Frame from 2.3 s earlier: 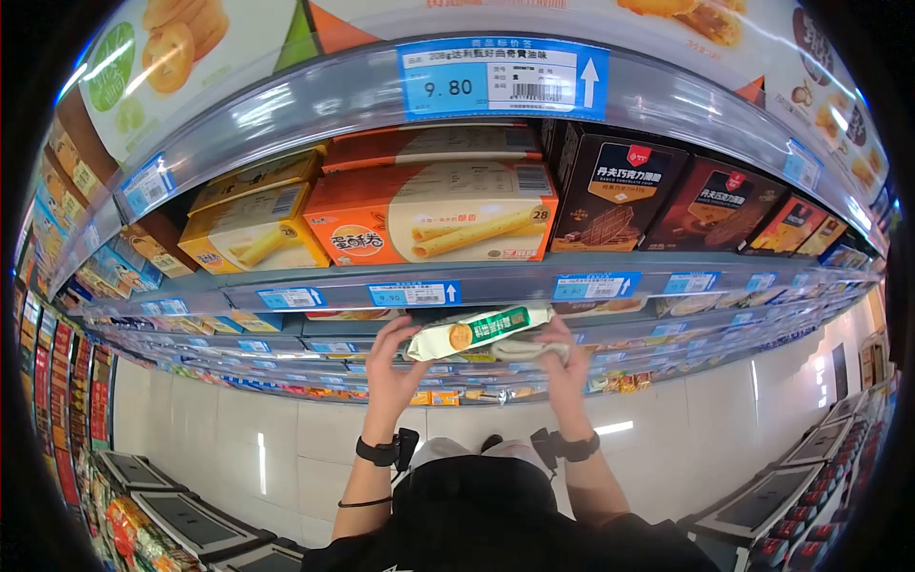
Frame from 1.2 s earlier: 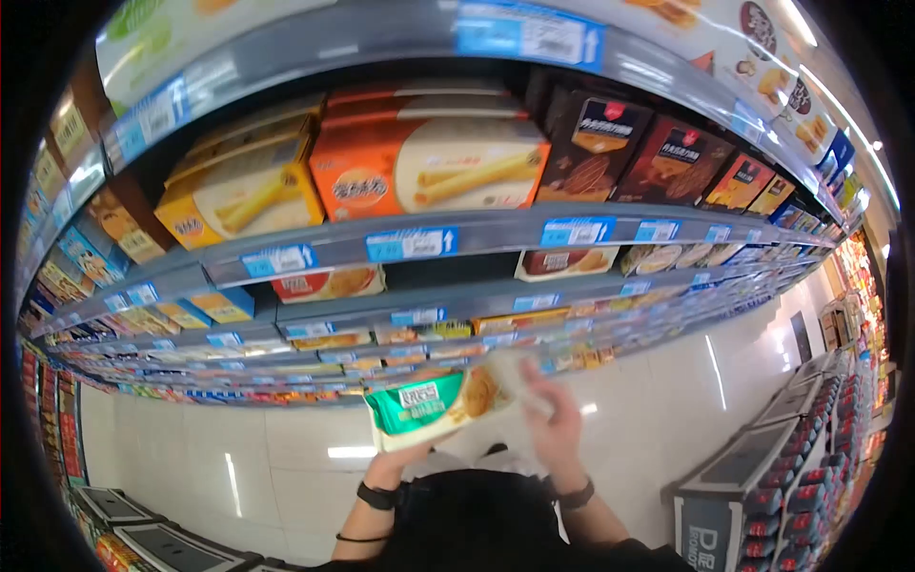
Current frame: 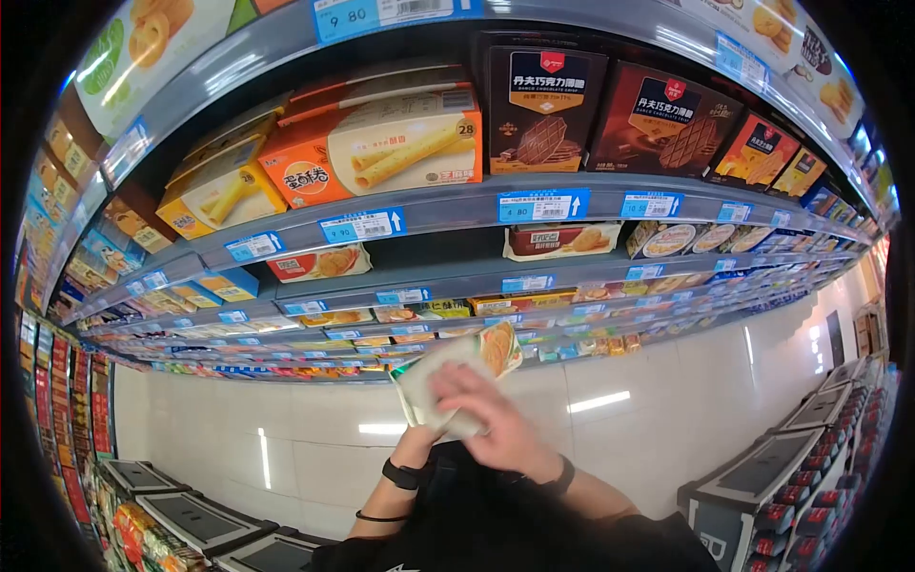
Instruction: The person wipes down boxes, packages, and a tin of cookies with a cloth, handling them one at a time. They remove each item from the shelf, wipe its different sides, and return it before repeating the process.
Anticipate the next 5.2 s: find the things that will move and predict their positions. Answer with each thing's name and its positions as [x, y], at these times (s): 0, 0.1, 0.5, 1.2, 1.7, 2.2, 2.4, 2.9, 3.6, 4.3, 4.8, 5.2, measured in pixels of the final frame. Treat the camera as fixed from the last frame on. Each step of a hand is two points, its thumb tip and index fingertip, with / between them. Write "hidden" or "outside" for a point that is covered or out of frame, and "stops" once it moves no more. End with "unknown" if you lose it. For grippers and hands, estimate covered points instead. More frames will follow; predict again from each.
grey-white cloth: [440, 383] [410, 404] [466, 332] [385, 353] [440, 331] [412, 342] [369, 356] [370, 358] [390, 343] [396, 346] [381, 337] [386, 342]
green and cream biscuit pack: [460, 370] [452, 361] [400, 364] [426, 353] [390, 334] [400, 357] [418, 352] [420, 352] [375, 349] [379, 328] [400, 347] [387, 349]
left hand: [469, 404]/[457, 373] [455, 399]/[450, 371] [426, 379]/[419, 346] [436, 380]/[425, 349] [408, 367]/[402, 331] [416, 376]/[410, 345] [401, 369]/[408, 350] [394, 360]/[400, 345] [397, 370]/[391, 335] [394, 356]/[385, 330] [407, 363]/[396, 331] [399, 363]/[391, 336]
right hand: [466, 416]/[446, 394] [445, 429]/[416, 419] [472, 361]/[470, 337] [415, 379]/[398, 355] [447, 366]/[437, 342] [430, 373]/[416, 349] [393, 394]/[367, 374] [398, 394]/[374, 370] [406, 375]/[390, 353] [408, 377]/[387, 357] [397, 373]/[379, 350] [404, 371]/[389, 344]

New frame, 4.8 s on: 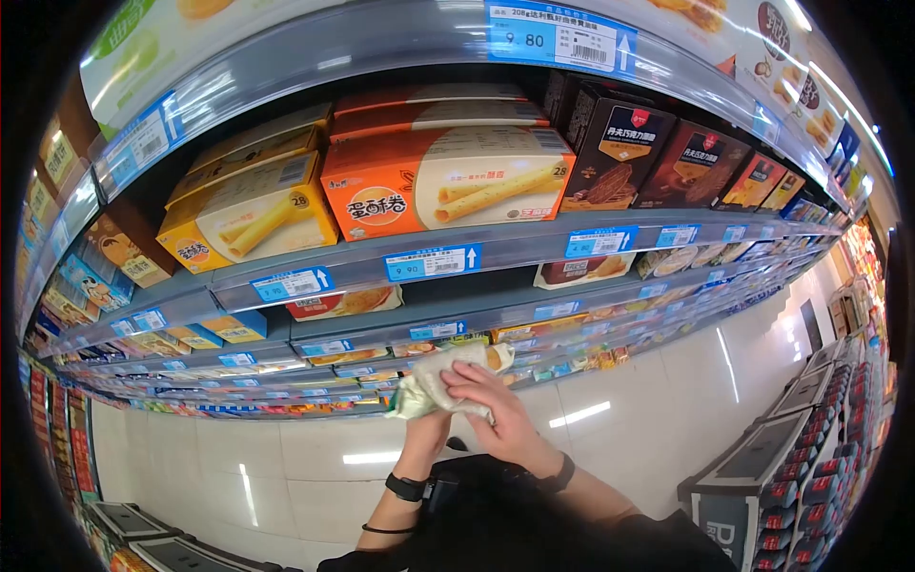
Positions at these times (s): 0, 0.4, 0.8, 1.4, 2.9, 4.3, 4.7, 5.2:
grey-white cloth: [452, 378] [455, 382] [503, 363] [471, 383] [481, 367] [515, 424] [535, 349] [515, 328]
green and cream biscuit pack: [446, 383] [433, 387] [434, 390] [435, 384] [458, 381] [449, 348] [479, 311] [474, 292]
left hand: [457, 400]/[439, 368] [449, 401]/[434, 373] [440, 399]/[425, 368] [458, 406]/[446, 374] [473, 408]/[457, 368] [419, 347]/[381, 336] [442, 326]/[416, 315] [436, 311]/[420, 305]
right hand: [471, 412]/[455, 392] [476, 410]/[461, 384] [503, 393]/[496, 369] [482, 406]/[476, 386] [495, 388]/[488, 366] [526, 403]/[510, 396] [550, 347]/[541, 338] [527, 318]/[519, 307]

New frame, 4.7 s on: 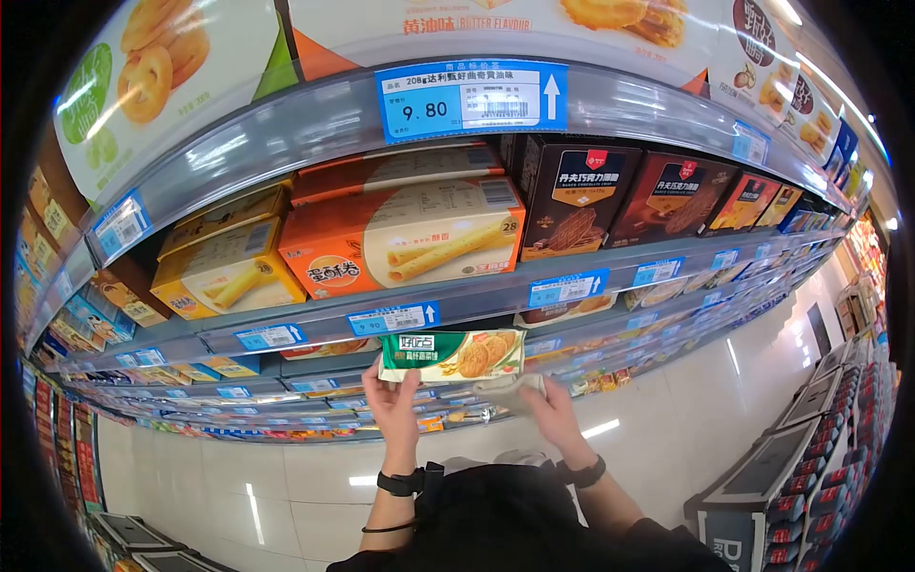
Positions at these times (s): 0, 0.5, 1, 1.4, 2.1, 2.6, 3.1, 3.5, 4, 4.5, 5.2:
grey-white cloth: [509, 392] [490, 371] [490, 368] [484, 372] [610, 331] [615, 331] [638, 354] [629, 384] [657, 355] [648, 355] [641, 353]
green and cream biscuit pack: [452, 356] [449, 336] [452, 335] [446, 334] [456, 330] stops
red-brown and cream biscuit pack: [566, 310] [566, 310] [566, 310] [566, 310] [566, 310] [575, 310] [596, 334] [602, 403] [586, 398] [566, 401] [577, 389]
left hand: [414, 372]/[390, 360] [412, 355]/[397, 349] [401, 349]/[392, 350] [399, 353]/[387, 349] [547, 334]/[529, 312] [552, 338]/[538, 312] [586, 376]/[568, 343] [634, 414]/[623, 370] [615, 412]/[596, 376] [603, 410]/[580, 383] [615, 399]/[600, 374]
right hand: [523, 390]/[516, 380] [501, 360]/[494, 350] [501, 363]/[498, 354] [498, 368]/[492, 357] [623, 329]/[617, 317] [627, 328]/[619, 319] [651, 348]/[645, 328] [639, 367]/[628, 359] [665, 367]/[660, 354] [650, 379]/[645, 360] [648, 367]/[639, 356]

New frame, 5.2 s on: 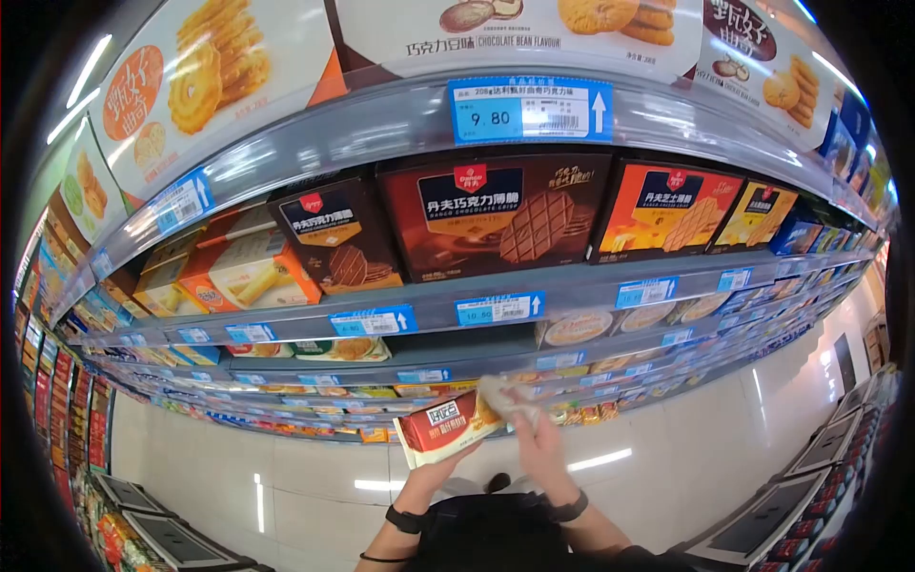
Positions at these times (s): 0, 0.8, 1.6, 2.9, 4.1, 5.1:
grey-white cloth: [509, 400] [436, 458] [489, 421] [462, 440] [505, 404] [444, 440]
red-brown and cream biscuit pack: [450, 425] [471, 422] [435, 433] [461, 434] [448, 431] [461, 429]
left hand: [477, 444]/[467, 414] [471, 453]/[459, 424] [455, 456]/[451, 419] [443, 444]/[444, 425] [445, 432]/[439, 408] [467, 440]/[453, 409]
right hand: [514, 418]/[508, 403] [457, 482]/[436, 463] [500, 454]/[485, 436] [475, 481]/[458, 465] [505, 438]/[499, 420] [464, 473]/[444, 458]

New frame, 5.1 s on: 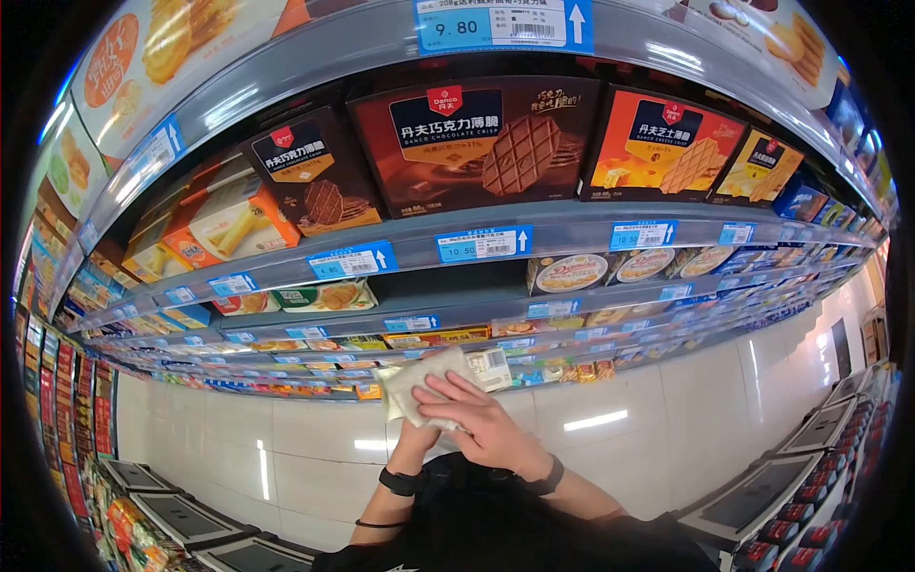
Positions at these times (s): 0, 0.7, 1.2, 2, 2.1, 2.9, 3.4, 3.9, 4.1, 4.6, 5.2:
grey-white cloth: [426, 388] [436, 390] [495, 355] [459, 373] [443, 385] [458, 374] [478, 362] [490, 353] [464, 367] [496, 370] [523, 398]
red-brown and cream biscuit pack: [449, 379] [456, 378] [441, 363] [440, 376] [446, 377] [425, 378] [439, 365] [431, 358] [441, 360] [409, 355] [425, 341]
left hand: [454, 390]/[439, 357] [463, 401]/[445, 356] [454, 387]/[449, 367] [449, 388]/[435, 360] [445, 386]/[432, 363] [451, 398]/[444, 371] [462, 396]/[449, 360] [444, 390]/[432, 361] [422, 374]/[423, 353] [373, 367]/[388, 346] [383, 349]/[377, 337]
right hand: [448, 424]/[425, 407] [457, 428]/[435, 411] [496, 376]/[489, 358] [472, 401]/[459, 377] [461, 419]/[438, 400] [462, 408]/[446, 387] [480, 387]/[470, 368] [496, 378]/[488, 362] [471, 403]/[456, 381] [510, 380]/[504, 367] [538, 379]/[522, 364]

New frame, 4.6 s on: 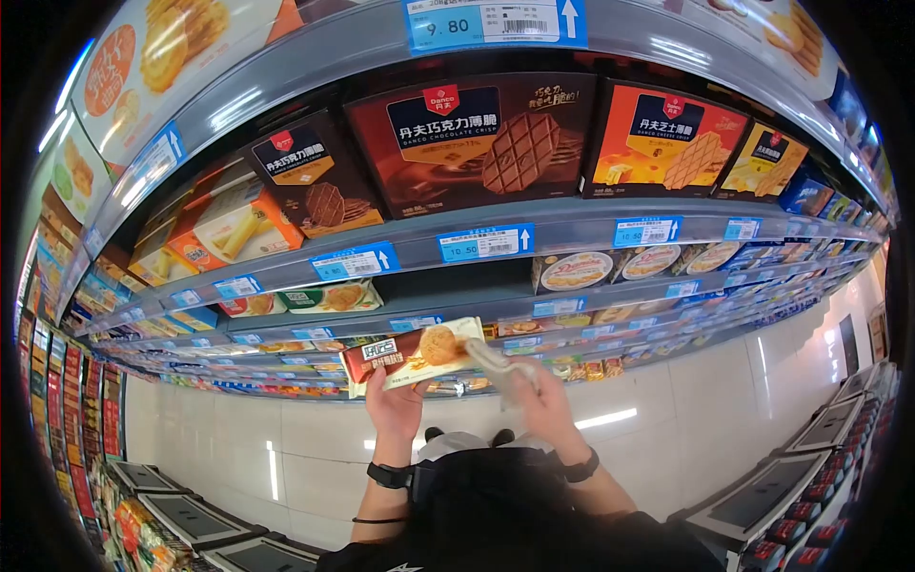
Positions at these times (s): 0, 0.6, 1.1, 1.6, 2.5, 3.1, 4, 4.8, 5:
grey-white cloth: [500, 369] [528, 398] [502, 360] [474, 325] [484, 319] [621, 313] [606, 314] [652, 338] [632, 325]
red-brown and cream biscuit pack: [415, 355] [431, 341] [450, 316] [447, 294] [442, 286] stops
Danisa butter cookies box: [575, 270] [575, 270] [575, 270] [575, 270] [575, 270] [575, 270] [575, 282] [555, 349] [564, 356]
left hand: [378, 367]/[393, 346] [388, 350]/[381, 337] [395, 330]/[391, 313] [391, 308]/[382, 292] [400, 323]/[393, 308] [552, 319]/[532, 289] [552, 328]/[537, 288] [504, 346]/[541, 327] [513, 349]/[553, 329]
right hand: [515, 379]/[508, 366] [543, 379]/[527, 363] [524, 355]/[517, 329] [491, 318]/[487, 304] [498, 318]/[495, 308] [623, 322]/[621, 309] [607, 324]/[610, 308] [669, 328]/[666, 312] [634, 347]/[641, 323]

